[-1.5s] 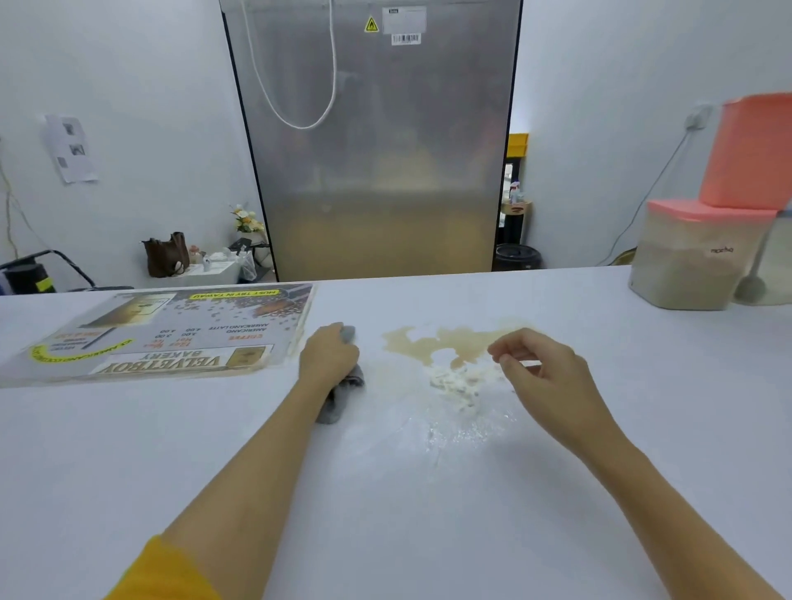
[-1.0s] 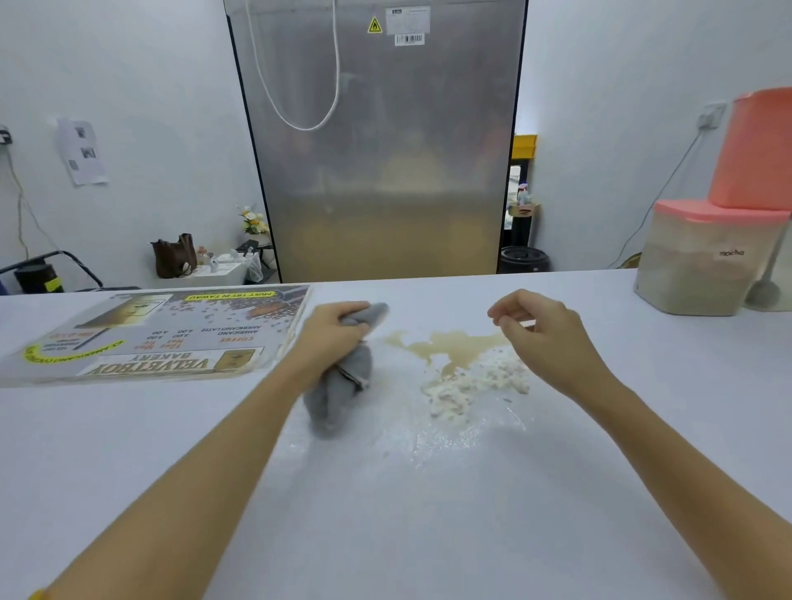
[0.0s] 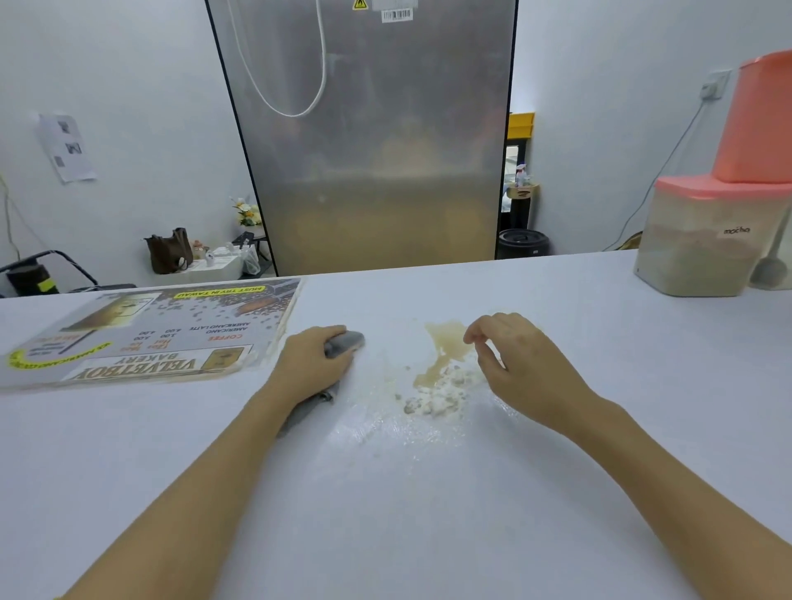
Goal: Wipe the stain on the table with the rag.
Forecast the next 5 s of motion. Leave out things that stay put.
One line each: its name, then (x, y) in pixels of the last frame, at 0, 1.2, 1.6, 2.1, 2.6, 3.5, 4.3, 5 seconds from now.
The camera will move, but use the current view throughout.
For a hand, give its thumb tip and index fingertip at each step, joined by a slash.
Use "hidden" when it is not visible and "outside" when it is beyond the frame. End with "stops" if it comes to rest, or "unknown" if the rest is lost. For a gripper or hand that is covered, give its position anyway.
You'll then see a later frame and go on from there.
gray rag: (322, 377) (301, 417) (341, 368) (339, 363) (408, 329) (495, 313) (492, 345) (399, 323)
left hand: (351, 346)/(352, 332) (310, 345)/(316, 330) (350, 324)/(361, 317) (364, 293)/(356, 289) (411, 306)/(411, 311) (514, 298)/(523, 293) (500, 337)/(518, 332) (411, 304)/(420, 294)
right hand: (485, 339)/(468, 338) (480, 359)/(462, 361) (477, 360)/(457, 359) (487, 355)/(468, 354) (502, 344)/(484, 340) (571, 319)/(556, 312) (568, 328)/(555, 320) (528, 337)/(512, 329)

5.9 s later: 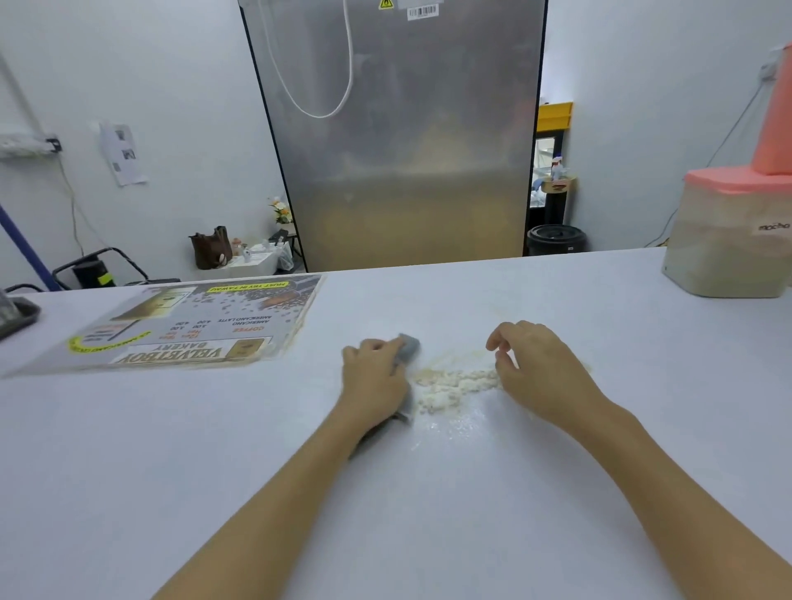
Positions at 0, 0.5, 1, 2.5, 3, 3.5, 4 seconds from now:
gray rag: (394, 390) (316, 482) (445, 389) (448, 365) (423, 358) (422, 337) (516, 342)
left hand: (389, 361)/(403, 334) (308, 424)/(319, 387) (412, 334)/(413, 327) (442, 313)/(430, 288) (435, 334)/(461, 327) (426, 304)/(437, 298) (544, 325)/(565, 319)
right hand: (505, 345)/(489, 340) (492, 362)/(477, 358) (496, 367)/(482, 363) (536, 344)/(521, 342) (533, 343)/(519, 339) (589, 316)/(570, 313) (595, 323)/(579, 319)

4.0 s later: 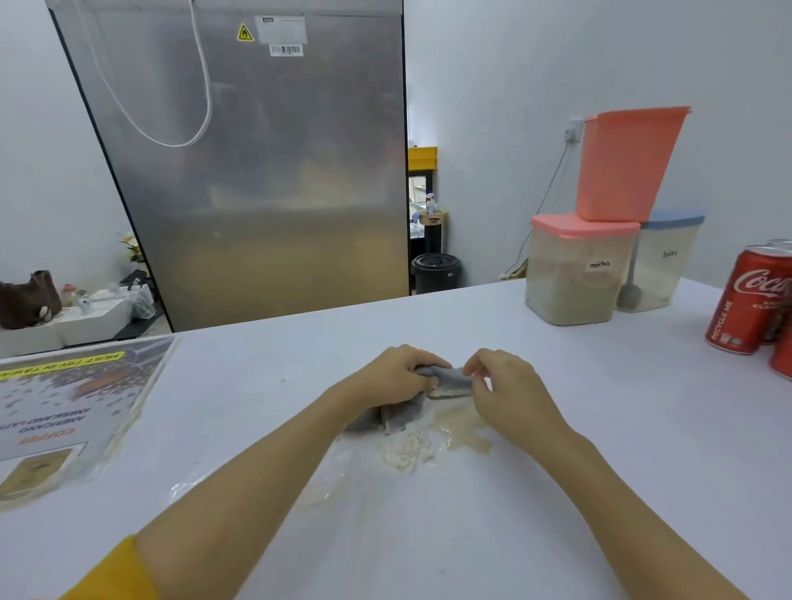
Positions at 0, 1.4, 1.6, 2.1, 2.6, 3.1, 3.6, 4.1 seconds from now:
gray rag: (408, 398) (250, 521) (250, 507) (236, 498) (251, 529) (203, 509) (195, 523) (218, 498)
left hand: (434, 378)/(453, 367) (230, 496)/(231, 465) (185, 486)/(196, 460) (133, 486)/(175, 487) (263, 488)/(240, 482) (83, 457)/(72, 455) outside/(28, 471) (119, 454)/(137, 439)
right hand: (481, 371)/(466, 367) (227, 505)/(292, 509) (315, 443)/(323, 459) (314, 435)/(324, 448) (245, 487)/(270, 427) (338, 465)/(330, 451) (326, 468)/(317, 429) (306, 410)/(315, 401)

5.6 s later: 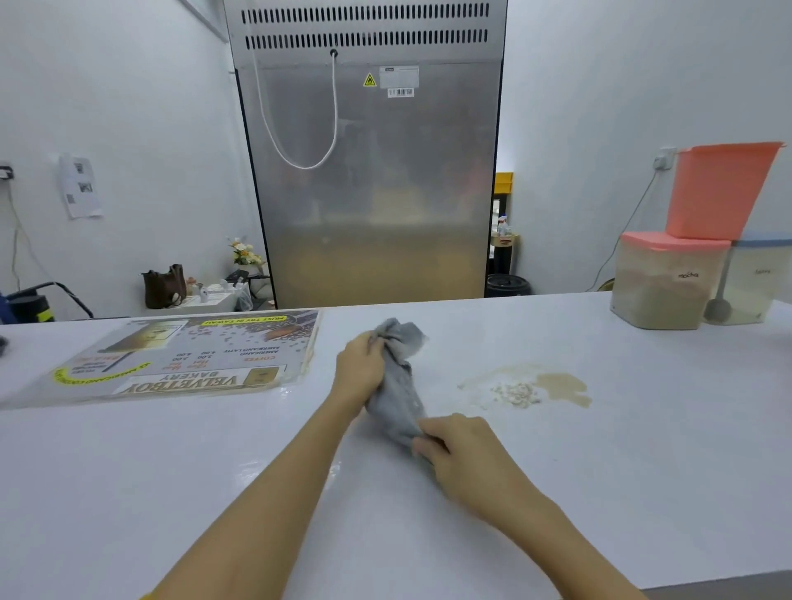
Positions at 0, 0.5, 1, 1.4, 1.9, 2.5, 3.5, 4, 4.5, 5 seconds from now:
gray rag: (396, 386) (337, 391) (399, 355) (462, 393) (376, 425) (439, 363) (510, 400) (529, 406) (545, 408) (570, 405)
left hand: (375, 339)/(382, 338) (332, 355)/(315, 351) (410, 324)/(412, 318) (480, 347)/(501, 348) (377, 364)/(376, 366) (424, 324)/(443, 315) (552, 351)/(559, 352) (568, 364)/(584, 365) (579, 365)/(595, 373) (585, 358)/(595, 387)
right hand: (417, 430)/(440, 454) (324, 426)/(328, 383) (383, 375)/(388, 350) (448, 427)/(438, 398) (382, 470)/(363, 417) (472, 411)/(437, 374) (522, 421)/(510, 380) (531, 484)/(507, 431) (593, 432)/(564, 414) (611, 405)/(596, 397)

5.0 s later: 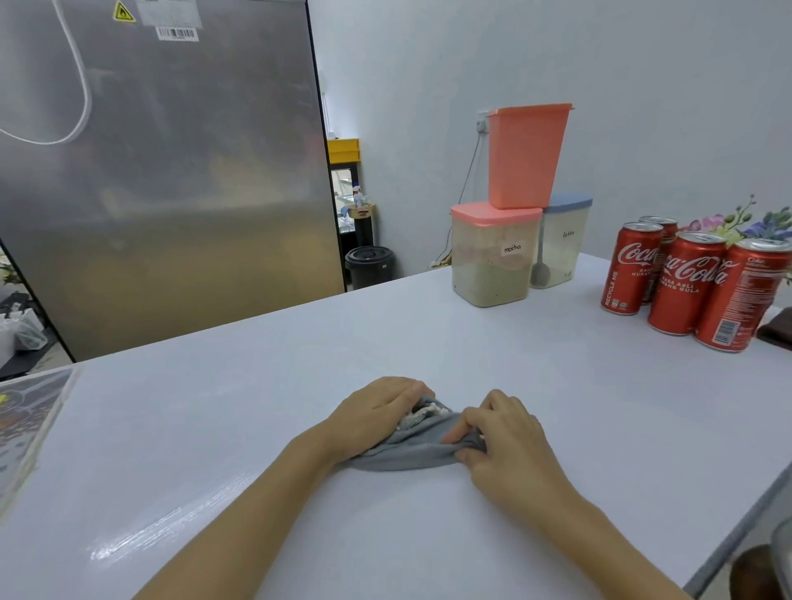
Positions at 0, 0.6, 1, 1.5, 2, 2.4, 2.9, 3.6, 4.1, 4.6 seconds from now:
gray rag: (412, 445) (398, 442) (380, 438) (391, 529) (361, 534) (342, 523) (407, 412) (466, 529) (347, 535) (256, 548)
left hand: (422, 379)/(439, 410) (393, 394)/(389, 381) (348, 399)/(369, 402) (261, 420)/(300, 415) (229, 434)/(268, 418) (222, 431)/(260, 409) (210, 425)/(248, 402) (203, 427)/(239, 406) (171, 426)/(212, 402) (116, 405)/(162, 385)
right hand: (455, 435)/(439, 430) (399, 385)/(397, 399) (330, 374)/(367, 365) (356, 523)/(340, 498) (315, 531)/(305, 500) (308, 514)/(295, 494) (390, 373)/(388, 386) (415, 456)/(413, 477) (289, 522)/(355, 423) (211, 529)/(187, 516)

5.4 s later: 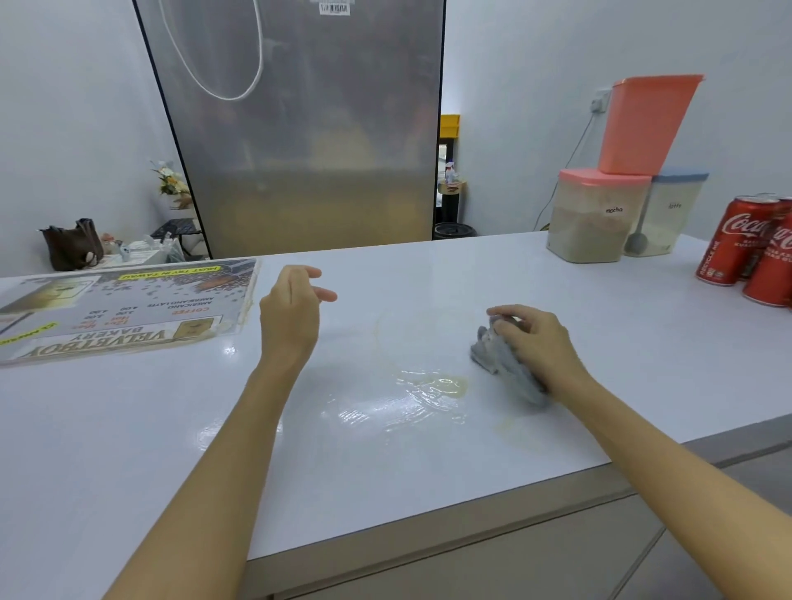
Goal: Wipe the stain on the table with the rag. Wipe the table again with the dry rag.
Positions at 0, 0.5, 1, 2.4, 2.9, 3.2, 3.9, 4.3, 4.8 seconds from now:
gray rag: (507, 362) (380, 438) (416, 421) (299, 465) (400, 414) (546, 363) outside outside outside
left hand: (296, 275)/(320, 273) (304, 287)/(328, 286) (306, 288)/(329, 287) (231, 261)/(259, 259) (302, 283)/(329, 285) (354, 277)/(373, 290) (683, 235)/(682, 255) outside/(791, 276) outside
right hand: (498, 325)/(484, 315) (328, 432)/(345, 392) (397, 404)/(373, 369) (253, 462)/(249, 441) (373, 399)/(366, 377) (525, 343)/(526, 327) outside/(766, 303) outside outside

